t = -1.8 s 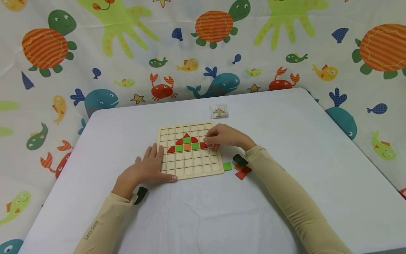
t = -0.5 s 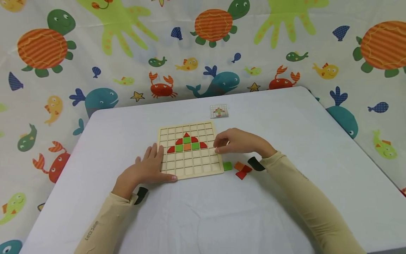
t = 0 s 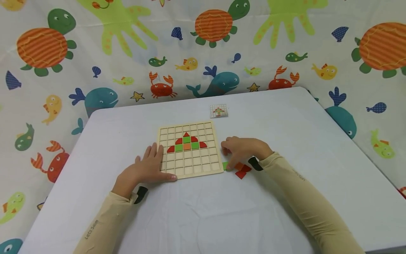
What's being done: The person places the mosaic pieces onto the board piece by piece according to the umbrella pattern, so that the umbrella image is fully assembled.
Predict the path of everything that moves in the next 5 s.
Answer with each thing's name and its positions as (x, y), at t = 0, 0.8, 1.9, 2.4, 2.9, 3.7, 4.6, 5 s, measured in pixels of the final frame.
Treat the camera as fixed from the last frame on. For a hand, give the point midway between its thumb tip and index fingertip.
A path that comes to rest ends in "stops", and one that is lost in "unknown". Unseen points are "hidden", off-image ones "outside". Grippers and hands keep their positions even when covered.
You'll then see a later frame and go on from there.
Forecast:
green square tile: (226, 166) (225, 155) (212, 144) (204, 141) (188, 137) (186, 152) stops
right hand: (223, 163) (222, 155) (208, 141) (201, 137) (186, 135) (183, 150) stops

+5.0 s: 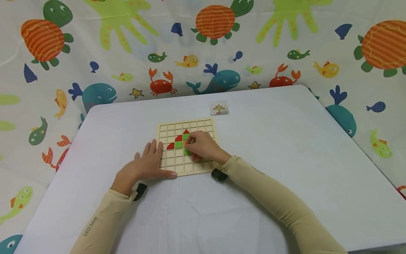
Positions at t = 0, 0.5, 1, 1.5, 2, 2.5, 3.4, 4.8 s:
orange square tile: (239, 164) (239, 164) (239, 164) (238, 163) (237, 162) (233, 157) (196, 141) (187, 157)
right hand: (182, 147) (183, 140) (210, 148) (233, 162) (232, 161) (227, 154) (191, 140) (183, 157)

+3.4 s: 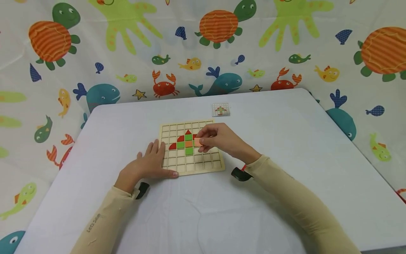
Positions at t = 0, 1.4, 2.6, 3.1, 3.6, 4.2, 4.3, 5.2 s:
orange square tile: (199, 142) (190, 158) stops
red quarter-circle tile: (245, 167) (245, 167) (245, 167) (245, 167) (247, 167) (246, 164) (245, 162) (226, 149)
right hand: (194, 140) (186, 157) (187, 149) (216, 149) (243, 167) (244, 165) (245, 163) (225, 149)

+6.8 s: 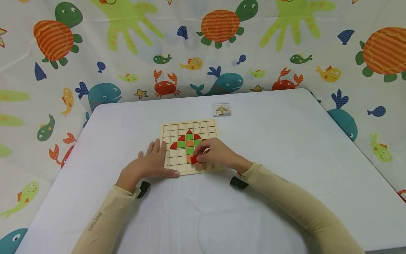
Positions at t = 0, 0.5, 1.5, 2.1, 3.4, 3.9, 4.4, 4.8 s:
red quarter-circle tile: (240, 174) (240, 174) (240, 174) (240, 174) (230, 158) (224, 151) (213, 150) (196, 152)
right hand: (191, 158) (188, 165) (198, 161) (232, 164) (225, 160) (219, 152) (208, 148) (191, 149)

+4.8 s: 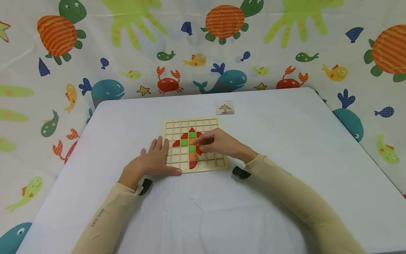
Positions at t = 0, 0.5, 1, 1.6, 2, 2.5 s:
red quarter-circle tile: (199, 150) (183, 156) (183, 161) stops
right hand: (193, 147) (179, 154) (177, 160) (179, 165) stops

